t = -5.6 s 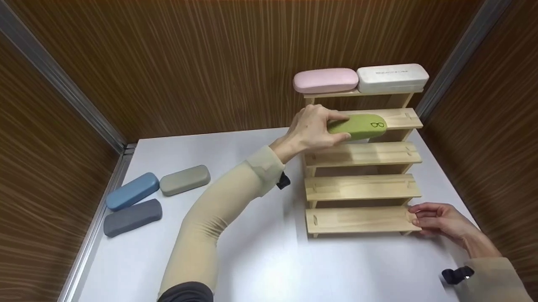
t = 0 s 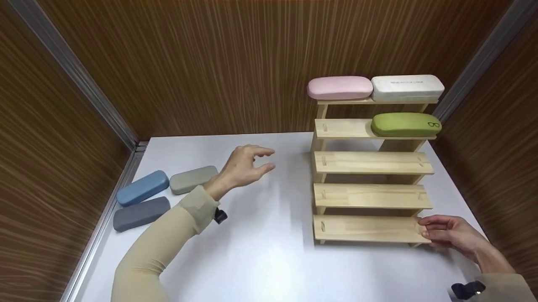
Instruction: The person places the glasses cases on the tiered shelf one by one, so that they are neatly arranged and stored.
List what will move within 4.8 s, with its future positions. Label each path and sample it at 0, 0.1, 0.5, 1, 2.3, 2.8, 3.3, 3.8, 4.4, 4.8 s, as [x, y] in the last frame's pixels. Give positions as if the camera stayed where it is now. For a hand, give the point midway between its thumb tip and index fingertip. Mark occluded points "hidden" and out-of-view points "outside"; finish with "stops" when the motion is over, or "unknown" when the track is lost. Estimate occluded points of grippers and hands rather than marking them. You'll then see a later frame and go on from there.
pale gray-green glasses case: [194, 180] [194, 180] [194, 180] [194, 180] [195, 179] [195, 179] [195, 179] [197, 180] [202, 176] [208, 171]

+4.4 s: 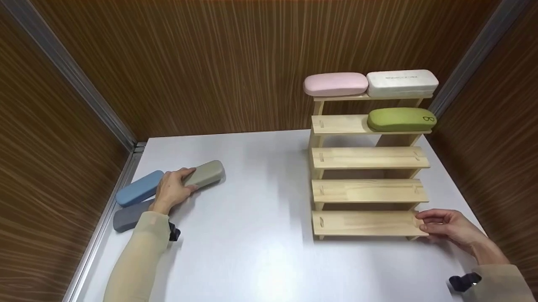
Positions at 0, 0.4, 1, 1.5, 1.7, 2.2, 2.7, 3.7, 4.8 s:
pale gray-green glasses case: [201, 175] [207, 170] [217, 164] [227, 159] [231, 156] [245, 154] [254, 150] [282, 136] [322, 121]
left hand: [200, 175] [206, 169] [217, 164] [226, 158] [231, 157] [245, 154] [252, 150] [280, 135] [317, 120]

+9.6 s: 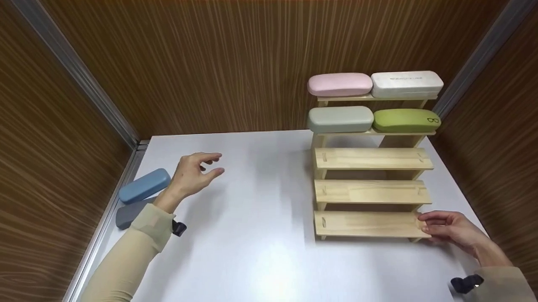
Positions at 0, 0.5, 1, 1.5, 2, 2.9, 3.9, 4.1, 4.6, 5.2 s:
dark gray glasses case: [143, 211] [143, 211] [143, 211] [143, 211] [144, 210] [145, 210] [154, 205] [160, 201] [183, 192] [204, 183]
left hand: [227, 161] [207, 172] [183, 188] [161, 206] [151, 210] [147, 212] [154, 206] [160, 202] [185, 194] [205, 184]

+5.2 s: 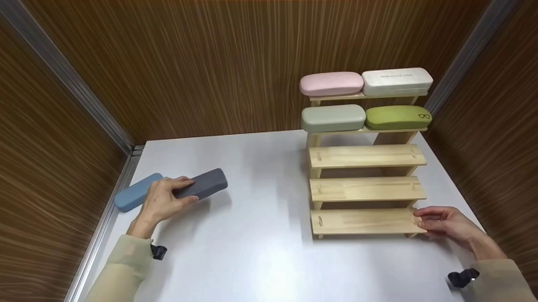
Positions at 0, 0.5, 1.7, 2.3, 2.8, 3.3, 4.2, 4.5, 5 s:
dark gray glasses case: [199, 186] [216, 179] [252, 164] [271, 161] [294, 158] [315, 156] [357, 162] [371, 160] [391, 160]
left hand: [200, 187] [218, 179] [253, 166] [271, 162] [293, 158] [314, 158] [354, 161] [368, 160] [386, 160]

